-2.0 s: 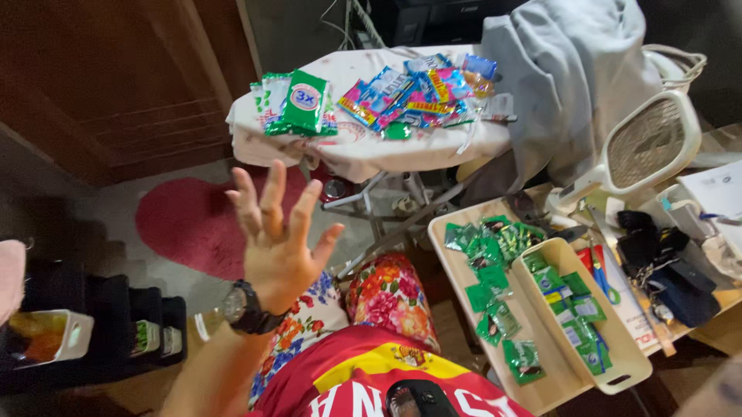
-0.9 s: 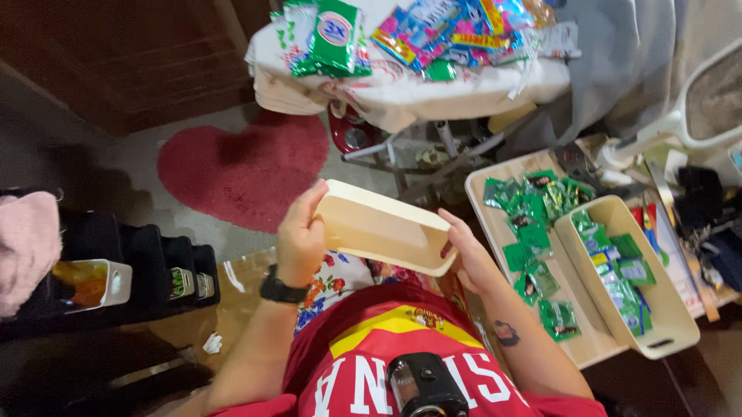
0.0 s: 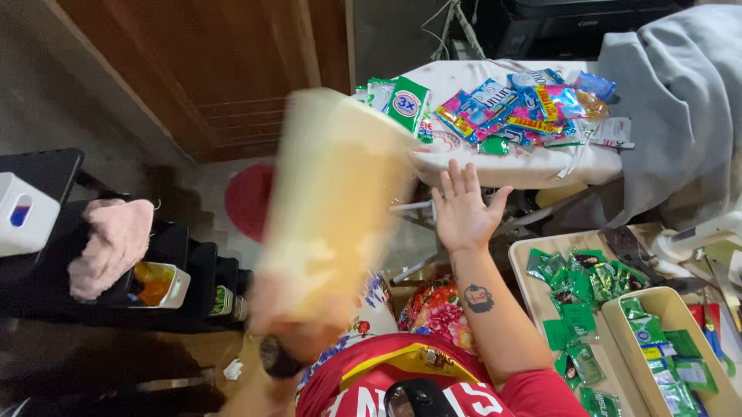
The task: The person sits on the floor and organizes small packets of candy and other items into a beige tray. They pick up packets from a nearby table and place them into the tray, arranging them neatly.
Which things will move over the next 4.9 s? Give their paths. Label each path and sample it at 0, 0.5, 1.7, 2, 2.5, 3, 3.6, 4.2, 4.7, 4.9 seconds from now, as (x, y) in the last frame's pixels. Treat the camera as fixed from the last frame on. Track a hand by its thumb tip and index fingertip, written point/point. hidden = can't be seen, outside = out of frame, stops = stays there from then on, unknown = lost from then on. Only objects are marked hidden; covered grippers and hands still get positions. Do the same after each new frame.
narrow beige plastic tray: (330, 208) (384, 245) (409, 246) (440, 271) (454, 295) (460, 296) (460, 324) (478, 331) (453, 295) (453, 295)
stack of green detergent sachets: (398, 107) (398, 107) (398, 107) (398, 107) (426, 108) (422, 107) (409, 100) (442, 266) (477, 312) (475, 308)
left hand: (337, 293)/(320, 286) (318, 240)/(322, 220) (361, 239)/(350, 207) (396, 115)/(363, 105) (436, 119)/(379, 82) (425, 120)/(378, 78) (411, 105)/(380, 91) (433, 264)/(436, 241) (472, 317)/(468, 289) (475, 324)/(462, 280)
right hand: (512, 188)/(467, 162) (467, 219)/(442, 196) (468, 247)/(467, 218) (498, 280)/(492, 263) (496, 306)/(490, 295) (495, 305)/(490, 295) (504, 331)/(493, 326) (491, 371)/(509, 330) (505, 315)/(490, 304) (493, 302)/(490, 290)

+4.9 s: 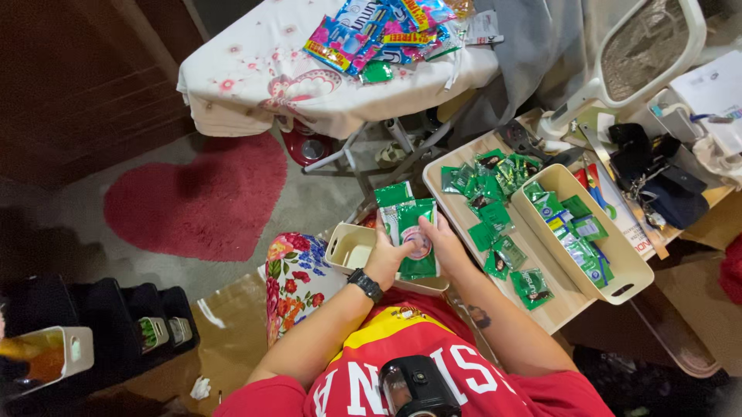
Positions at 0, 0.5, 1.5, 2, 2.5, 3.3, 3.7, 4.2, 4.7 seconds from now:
stack of green detergent sachets: (409, 232) (409, 243) (404, 245) (409, 257) (411, 261) (406, 257) stops
left hand: (416, 245)/(392, 212) (418, 247)/(403, 225) (411, 270)/(395, 230) (390, 257)/(393, 245) (341, 244)/(335, 244) (378, 244)/(379, 228) (350, 236)/(345, 234) (348, 232)/(345, 222) (395, 384)/(416, 369)
right hand: (423, 219)/(418, 210) (422, 238)/(420, 220) (411, 266)/(418, 219) (410, 277)/(418, 232) (409, 277)/(421, 240) (402, 273)/(415, 242) (405, 270)/(418, 245) stops

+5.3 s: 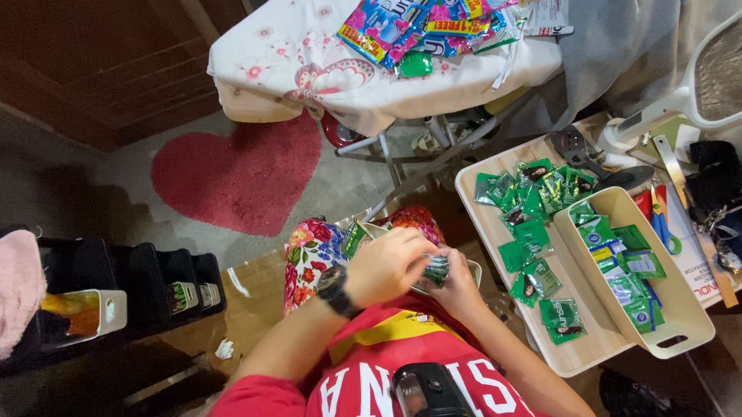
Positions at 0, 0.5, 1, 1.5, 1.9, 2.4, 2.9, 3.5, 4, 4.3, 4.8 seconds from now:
narrow beige plastic tray: (412, 255) (412, 255) (412, 255) (412, 255) (412, 255) (412, 255) (412, 255) (412, 255) (417, 270) (417, 269) (436, 266)
stack of green detergent sachets: (435, 269) (427, 267) (424, 269) (420, 273) (418, 261) (413, 270) (414, 270) (353, 231) (373, 240) stops
left hand: (424, 269)/(432, 257) (410, 262)/(409, 258) (357, 249)/(359, 234) (378, 254)/(383, 244) (403, 264)/(399, 258) (364, 250)/(365, 231) (400, 258)/(403, 251) (396, 258)/(395, 246) (376, 244)/(378, 233) (390, 176)/(381, 168) (452, 53)/(452, 53)
right hand: (422, 279)/(438, 253) (419, 281)/(426, 247) (419, 282)/(422, 260) (418, 282)/(419, 262) (421, 272)/(433, 250) (424, 270)/(433, 260) (430, 267)/(431, 260) (434, 262)/(426, 255) (420, 290)/(438, 241) (421, 296)/(438, 243) (429, 290)/(449, 248)

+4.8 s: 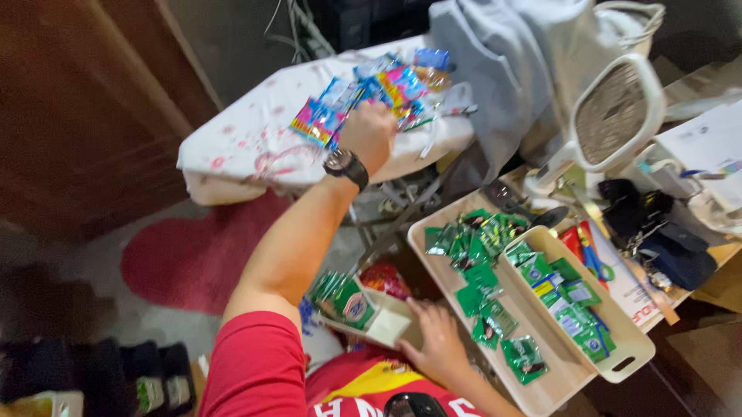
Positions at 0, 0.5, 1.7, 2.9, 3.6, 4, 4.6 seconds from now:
narrow beige plastic tray: (380, 317) (389, 320) (394, 315) (379, 309) (379, 308) (384, 310) (395, 314)
white and green Ariel sachet: hidden hidden (337, 32) (300, 141) (351, 305) stops
left hand: (389, 131)/(389, 131) (412, 115)/(415, 112) (313, 34)/(312, 28) (262, 127)/(263, 123) (340, 307)/(334, 298) (372, 322)/(372, 321) (378, 324)/(374, 324)
right hand: (398, 345)/(412, 300) (395, 344)/(404, 300) (405, 347)/(417, 301) (406, 363)/(424, 311) (410, 369)/(423, 318) (409, 364)/(422, 316) (413, 364)/(422, 312)

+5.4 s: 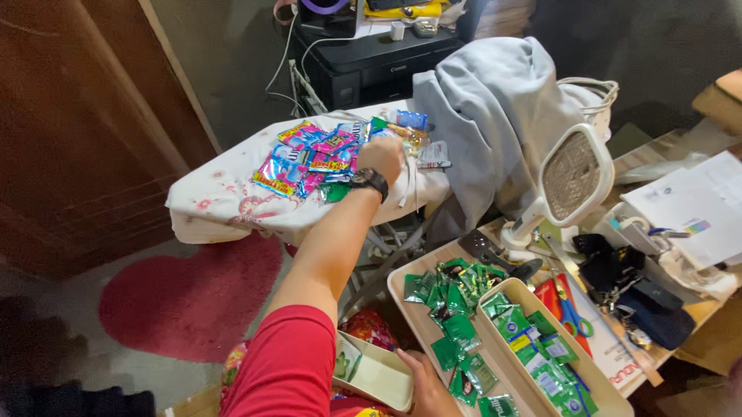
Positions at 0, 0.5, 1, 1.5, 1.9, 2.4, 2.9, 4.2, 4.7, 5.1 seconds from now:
narrow beige plastic tray: (373, 371) (361, 374) (359, 374) (359, 374) (359, 380) (358, 378) (366, 377) (363, 377) (366, 375) (364, 381)
white and green Ariel sachet: hidden (280, 103) (240, 199) (238, 208) (323, 321) (329, 360) (334, 353) (338, 364) stops
green 3X detergent sachet: (378, 125) (378, 125) (378, 125) (378, 125) (378, 125) (378, 125) (378, 125) (378, 125) (371, 128) (284, 113)
left hand: (397, 150)/(396, 151) (250, 95)/(248, 95) (226, 198)/(217, 186) (231, 203)/(212, 180) (302, 308)/(291, 301) (320, 348)/(313, 336) (350, 382)/(348, 383) (342, 159)/(345, 152) (359, 128)/(359, 130) (277, 116)/(275, 117)
right hand: (389, 409)/(399, 351) (387, 416)/(397, 354) (389, 416)/(399, 352) outside/(399, 359) outside/(398, 360) outside/(399, 359) outside/(399, 359) outside/(398, 356) outside/(398, 354) outside/(401, 357)

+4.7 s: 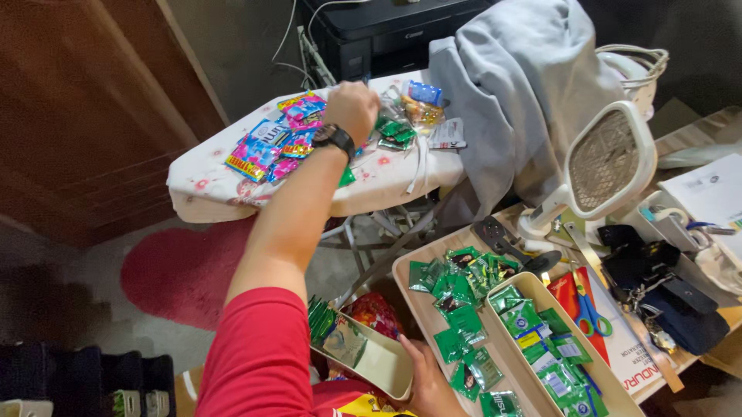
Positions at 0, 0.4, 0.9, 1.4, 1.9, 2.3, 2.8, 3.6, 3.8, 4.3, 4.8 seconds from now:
green 3X detergent sachet: (385, 102) (290, 83) (304, 170) (291, 152) (348, 348) (344, 341) (347, 344) (349, 345) (349, 345) (349, 345) hidden
blue and pink Downy sachet: (257, 152) (257, 152) (257, 152) (257, 152) (257, 152) (257, 152) (257, 152) (255, 164) (245, 169) (326, 316) (344, 335)
left hand: (374, 101)/(373, 104) (284, 87)/(282, 88) (310, 166)/(292, 129) (284, 132)/(276, 124) (346, 331)/(342, 328) (343, 321)/(341, 307) (344, 331)/(354, 306) (260, 174)/(240, 166) (249, 163)/(245, 163) (337, 316)/(333, 307) (344, 333)/(347, 321)

